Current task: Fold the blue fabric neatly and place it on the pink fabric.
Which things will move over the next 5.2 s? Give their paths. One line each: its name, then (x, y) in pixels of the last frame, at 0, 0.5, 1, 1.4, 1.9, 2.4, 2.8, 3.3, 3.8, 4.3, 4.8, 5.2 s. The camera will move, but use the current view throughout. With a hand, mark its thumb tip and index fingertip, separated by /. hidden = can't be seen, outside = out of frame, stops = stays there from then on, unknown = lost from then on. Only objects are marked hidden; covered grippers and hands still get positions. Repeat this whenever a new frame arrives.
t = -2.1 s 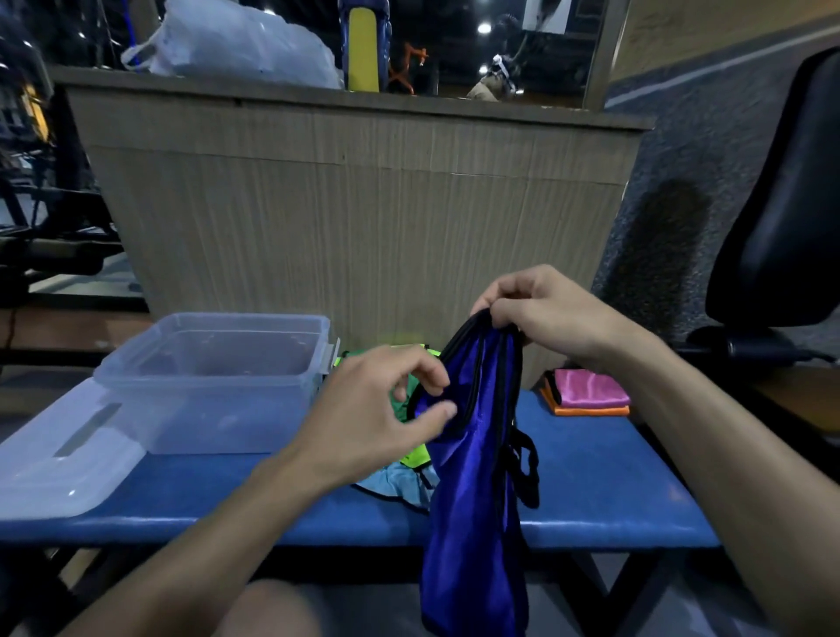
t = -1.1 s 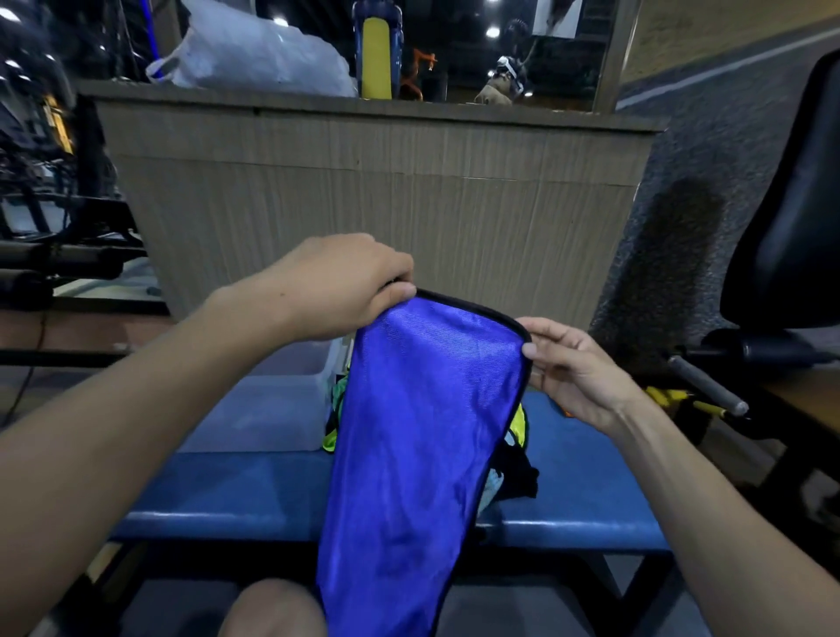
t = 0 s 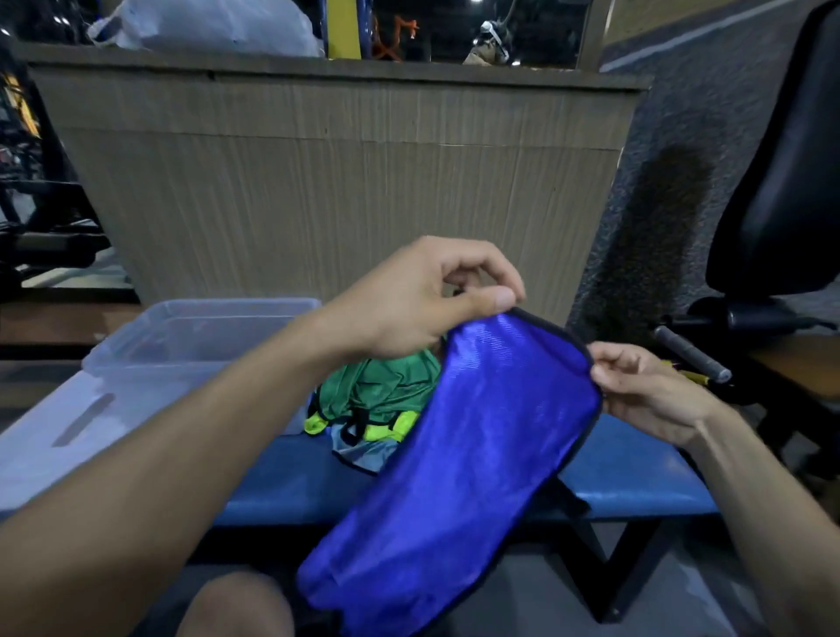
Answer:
royal blue satin sports bib: (466, 466) (514, 343) (468, 419) (452, 421) (452, 438) (455, 437) (454, 439) (461, 430) (464, 421) (477, 419) stops
left hand: (504, 295)/(510, 299) (400, 304)/(410, 310) (313, 438)/(294, 440) (464, 421)/(465, 417) (469, 422)/(477, 398) (468, 407)/(466, 385) (469, 404)/(466, 385) (468, 405)/(465, 387) (538, 355)/(550, 349) (592, 340)/(585, 356) (599, 338)/(588, 328) (599, 334)/(606, 327)
right hand: (587, 381)/(566, 367) (441, 253)/(435, 245) (338, 353)/(341, 345) (503, 362)/(507, 362) (579, 385)/(590, 395) (604, 384)/(606, 392) (581, 394)/(602, 395) (605, 377)/(613, 375) (600, 380)/(605, 371) (603, 385)/(606, 376) (614, 393)/(611, 382) (624, 395)/(620, 383)

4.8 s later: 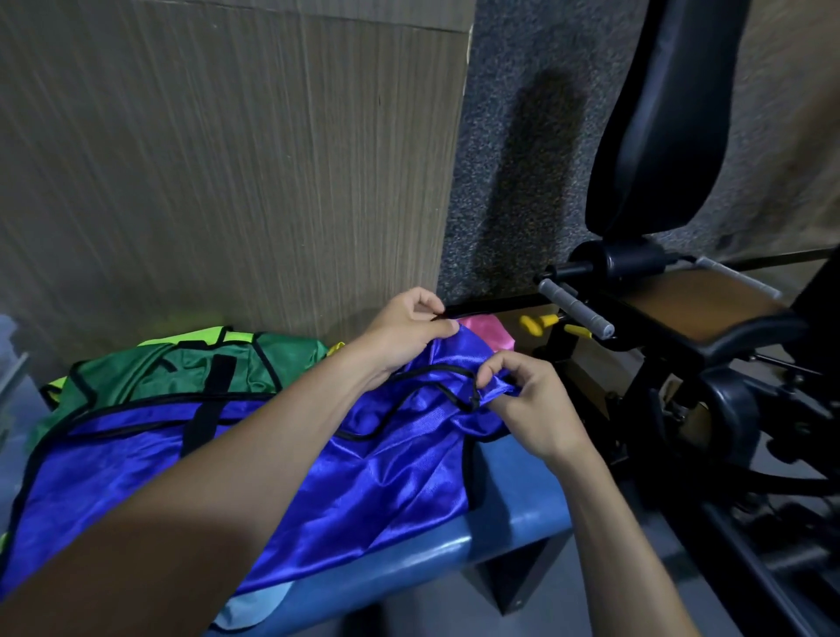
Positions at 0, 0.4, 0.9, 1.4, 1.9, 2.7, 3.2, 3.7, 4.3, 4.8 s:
royal blue satin sports bib: (286, 489) (285, 486) (286, 494) (288, 493) (293, 495) (278, 499) (289, 511) (300, 522) stops
left hand: (462, 327)/(447, 313) (462, 320)/(470, 311) (486, 328)/(485, 308) (500, 314)/(515, 335) (516, 328)/(518, 329) (449, 526)/(462, 527) (486, 570)/(516, 548) (364, 442)/(341, 441) (369, 416)/(349, 442) (363, 416)/(354, 396)
right hand: (486, 403)/(480, 392) (499, 404)/(489, 395) (505, 401)/(496, 395) (507, 338)/(503, 357) (511, 347)/(525, 345) (518, 339)/(521, 364) (525, 366)/(528, 385) (524, 392)/(521, 403) stops

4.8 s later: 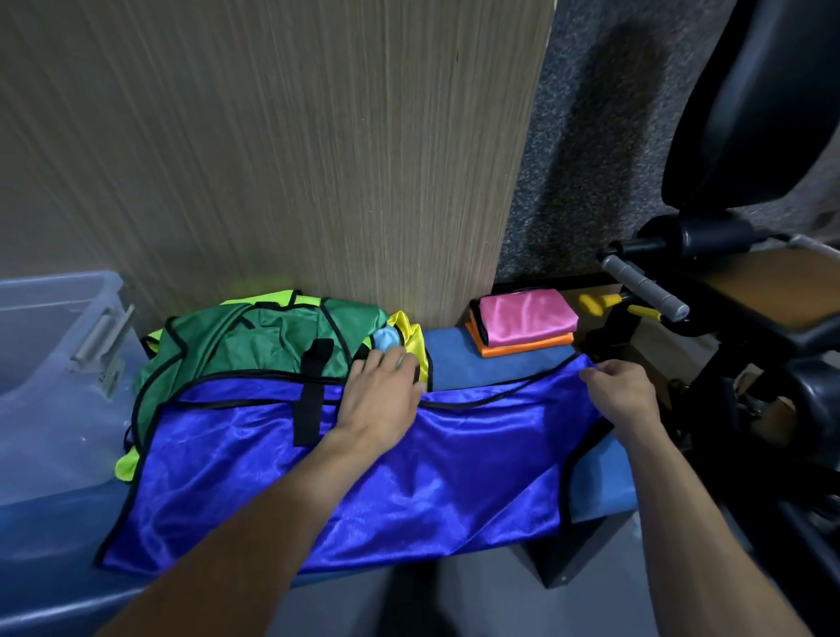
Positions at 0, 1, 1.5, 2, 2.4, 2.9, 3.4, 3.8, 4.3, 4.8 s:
royal blue satin sports bib: (367, 475) (373, 465) (289, 481) (268, 475) (271, 470) (290, 469) (288, 460) (291, 462) (297, 459) (280, 463)
left hand: (424, 382)/(415, 363) (325, 386)/(328, 372) (263, 392)/(292, 386) (188, 377)/(173, 377) (149, 349)/(186, 379) (189, 373)/(193, 355) (162, 363)/(171, 343) (163, 367)/(175, 348) (178, 385)/(175, 346) (303, 505)/(315, 474)
right hand: (586, 371)/(582, 383) (575, 341)/(571, 345) (262, 390)/(266, 389) (231, 382)/(243, 387) (176, 394)/(186, 386) (268, 414)/(245, 399) (375, 388)/(375, 383) (382, 362)/(373, 376) (379, 363)/(387, 362) (376, 399)/(398, 426)

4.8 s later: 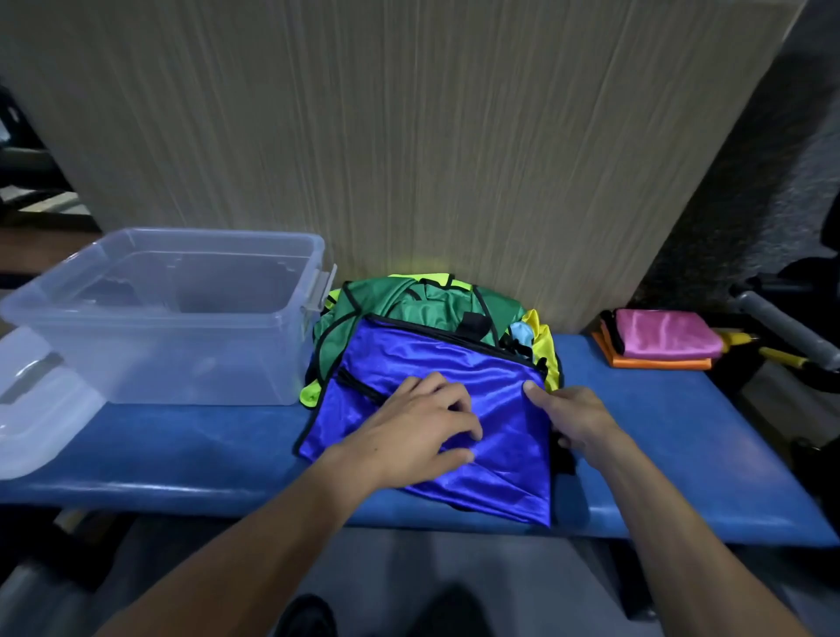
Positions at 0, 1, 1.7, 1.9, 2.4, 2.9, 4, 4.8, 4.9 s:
royal blue satin sports bib: (440, 418) (600, 475) (596, 474) (606, 469) (610, 471) (623, 470) (577, 453) stops
left hand: (475, 453)/(481, 431) (613, 466)/(608, 424) (609, 469)/(606, 422) (610, 469)/(607, 420) (559, 407)/(557, 382) (653, 502)/(638, 429) (544, 391)/(542, 409) (546, 546)/(569, 503) (543, 542)/(567, 508)
right hand: (523, 381)/(537, 411) (678, 425)/(681, 434) (684, 401)/(680, 410) (706, 404)/(699, 407) (701, 408)/(735, 445) (707, 420)/(706, 446) (571, 478)/(564, 423) (635, 560)/(627, 535) (647, 566)/(631, 536)

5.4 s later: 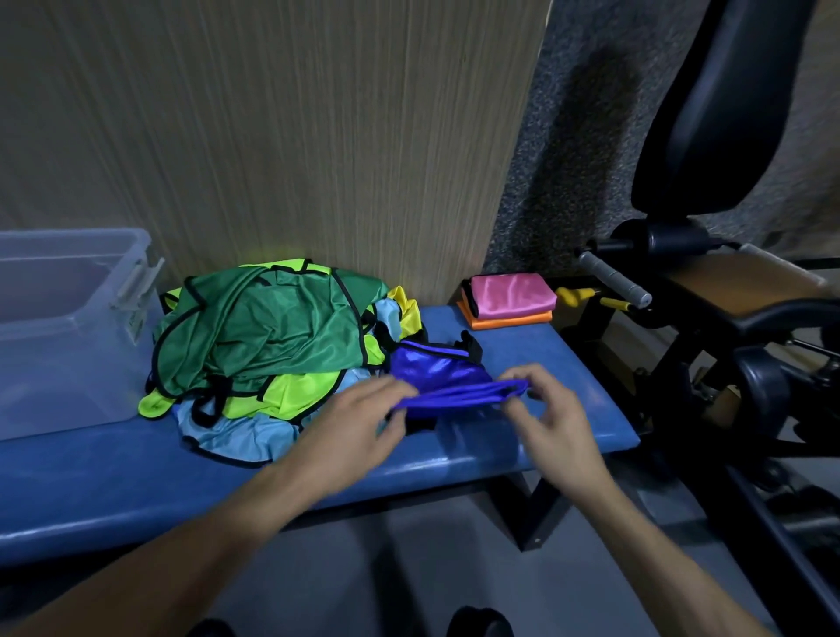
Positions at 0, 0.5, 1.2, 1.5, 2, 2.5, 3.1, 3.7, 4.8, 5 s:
royal blue satin sports bib: (444, 378) (479, 381) (452, 373) (449, 371) (451, 378) (451, 380) (451, 381) (454, 376) (454, 382) (453, 383)
left hand: (401, 407)/(418, 395) (439, 314)/(448, 302) (451, 363)/(448, 345) (455, 437)/(458, 397) (457, 444)/(458, 397) (451, 429)/(445, 415) (466, 448)/(491, 406) (461, 445)/(477, 425) (396, 439)/(399, 413) (409, 448)/(419, 417)
right hand: (503, 399)/(496, 391) (528, 337)/(537, 325) (485, 429)/(490, 404) (488, 416)/(500, 407) (487, 444)/(491, 421) (498, 435)/(512, 433) (497, 480)/(490, 458) (493, 410)/(480, 408) (440, 450)/(480, 425) (430, 442)/(479, 425)

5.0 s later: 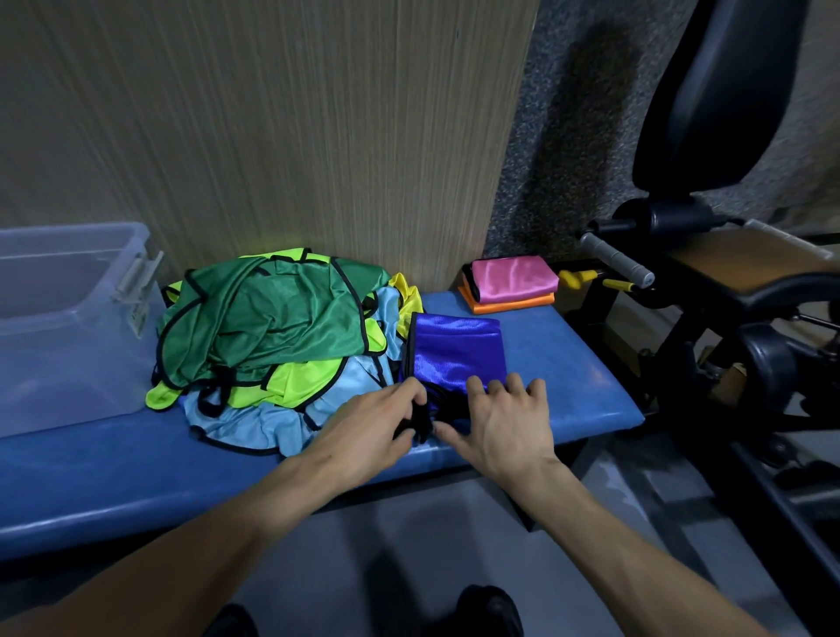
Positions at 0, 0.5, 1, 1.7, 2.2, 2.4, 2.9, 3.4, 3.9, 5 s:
royal blue satin sports bib: (455, 365) (456, 365) (455, 364) (449, 365) (449, 364) (450, 365) (449, 360) (458, 386) (448, 380) (443, 377)
left hand: (414, 430)/(423, 400) (439, 424)/(423, 395) (407, 440)/(425, 412) (398, 414)/(433, 401) (417, 377)/(428, 370) (419, 383)/(421, 378) (408, 405)/(417, 379) (418, 365)/(397, 395) (408, 340)/(397, 378) (406, 329)/(400, 353)
right hand: (434, 424)/(482, 406) (429, 422)/(477, 396) (447, 441)/(459, 392) (439, 420)/(421, 380) (465, 447)/(444, 400) (497, 449)/(470, 399) (487, 398)/(480, 378) (499, 371)/(498, 380) (490, 340)/(497, 360) (487, 347)/(493, 355)

